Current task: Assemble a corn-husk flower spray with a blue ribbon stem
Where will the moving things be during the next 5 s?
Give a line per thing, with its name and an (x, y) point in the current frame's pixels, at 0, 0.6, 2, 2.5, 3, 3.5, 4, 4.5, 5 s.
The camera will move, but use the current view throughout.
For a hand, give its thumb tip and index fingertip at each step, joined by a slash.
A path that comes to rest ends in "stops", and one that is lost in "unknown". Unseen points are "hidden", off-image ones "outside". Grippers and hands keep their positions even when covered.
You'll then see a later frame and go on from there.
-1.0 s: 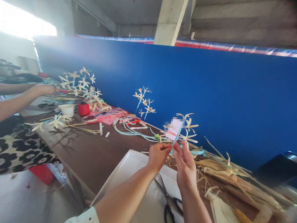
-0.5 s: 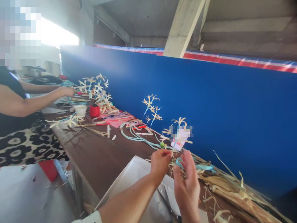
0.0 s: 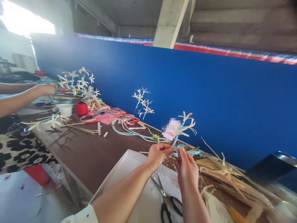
corn-husk flower spray with blue stem: (181, 129) (185, 132) (167, 124) (161, 123) (164, 124) (165, 124) (167, 125) (171, 127) (169, 124)
left hand: (174, 149)/(172, 149) (178, 153)/(174, 153) (168, 143)/(165, 141) (164, 138)/(165, 143) (162, 137)/(166, 141) (165, 139)/(165, 141) (164, 140)/(164, 143) (162, 136)/(166, 138) (167, 141)/(167, 144)
right hand: (181, 148)/(178, 148) (177, 149)/(175, 147) (167, 152)/(164, 151) (162, 152)/(159, 151) (163, 152)/(160, 151) (162, 153)/(158, 151) (160, 154)/(156, 153) (164, 151)/(161, 150) (161, 153)/(158, 150)

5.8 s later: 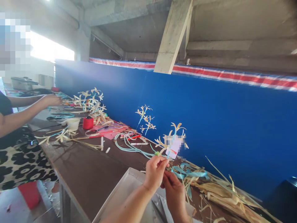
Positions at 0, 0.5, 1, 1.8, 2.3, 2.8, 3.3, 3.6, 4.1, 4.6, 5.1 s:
corn-husk flower spray with blue stem: (172, 141) (164, 137) (168, 142) (169, 145) (173, 145) (182, 146) (184, 147) (182, 145) (179, 144) (187, 146) (189, 149)
left hand: (167, 160)/(168, 164) (165, 156)/(166, 158) (170, 163)/(171, 164) (167, 164)/(167, 167) (172, 166)/(170, 162) (168, 161)/(169, 161) (169, 163)/(171, 165) (168, 163)/(171, 165) (169, 163)/(171, 165) (170, 164)/(172, 166) (171, 165)/(173, 168)
right hand: (163, 174)/(161, 172) (165, 174)/(172, 163) (165, 174)/(163, 171) (165, 175)/(163, 173) (167, 175)/(166, 171) (171, 173)/(169, 170) (173, 172)/(171, 169) (173, 172)/(171, 168) (172, 172)/(170, 168) (174, 172)/(173, 169) (174, 173)/(173, 170)

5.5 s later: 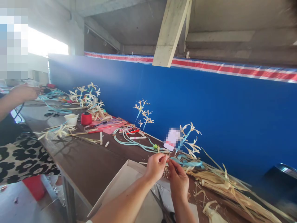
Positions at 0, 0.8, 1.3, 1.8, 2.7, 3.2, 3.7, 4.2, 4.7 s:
corn-husk flower spray with blue stem: (186, 141) (188, 142) (187, 140) (176, 135) (179, 136) (179, 136) (187, 140) (182, 138) (185, 140)

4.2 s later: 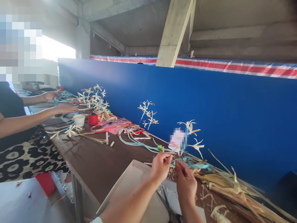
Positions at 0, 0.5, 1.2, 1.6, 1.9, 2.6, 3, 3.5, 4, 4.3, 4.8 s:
corn-husk flower spray with blue stem: (188, 139) (191, 141) (187, 140) (186, 138) (190, 139) (185, 138) (178, 137) (175, 136) (174, 135) (176, 136) (178, 136)
right hand: (177, 164)/(177, 162) (178, 164)/(177, 161) (177, 164)/(177, 162) (177, 163)/(177, 162) (177, 163)/(177, 162) (177, 164)/(176, 162) (175, 164)/(174, 162) (173, 165)/(172, 162) stops

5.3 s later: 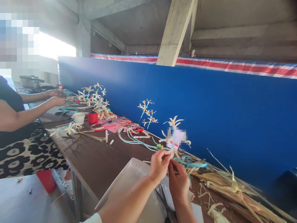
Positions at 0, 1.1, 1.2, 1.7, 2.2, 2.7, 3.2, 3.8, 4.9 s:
corn-husk flower spray with blue stem: (174, 136) (174, 136) (174, 135) (159, 130) (159, 127) (164, 114) (162, 111) (154, 113) (136, 110)
left hand: (170, 155)/(172, 157) (170, 155)/(172, 156) (170, 155)/(172, 156) (161, 148)/(162, 149) (160, 145)/(161, 146) (162, 132)/(162, 132) (156, 128)/(156, 128) (148, 129)/(149, 130) (131, 122)/(132, 123)
right hand: (171, 163)/(169, 160) (170, 163)/(169, 161) (171, 163)/(169, 161) (167, 163)/(171, 157) (167, 163)/(171, 163) (168, 163)/(171, 161) (166, 163)/(170, 165) (166, 164)/(169, 165) (164, 163)/(167, 163)

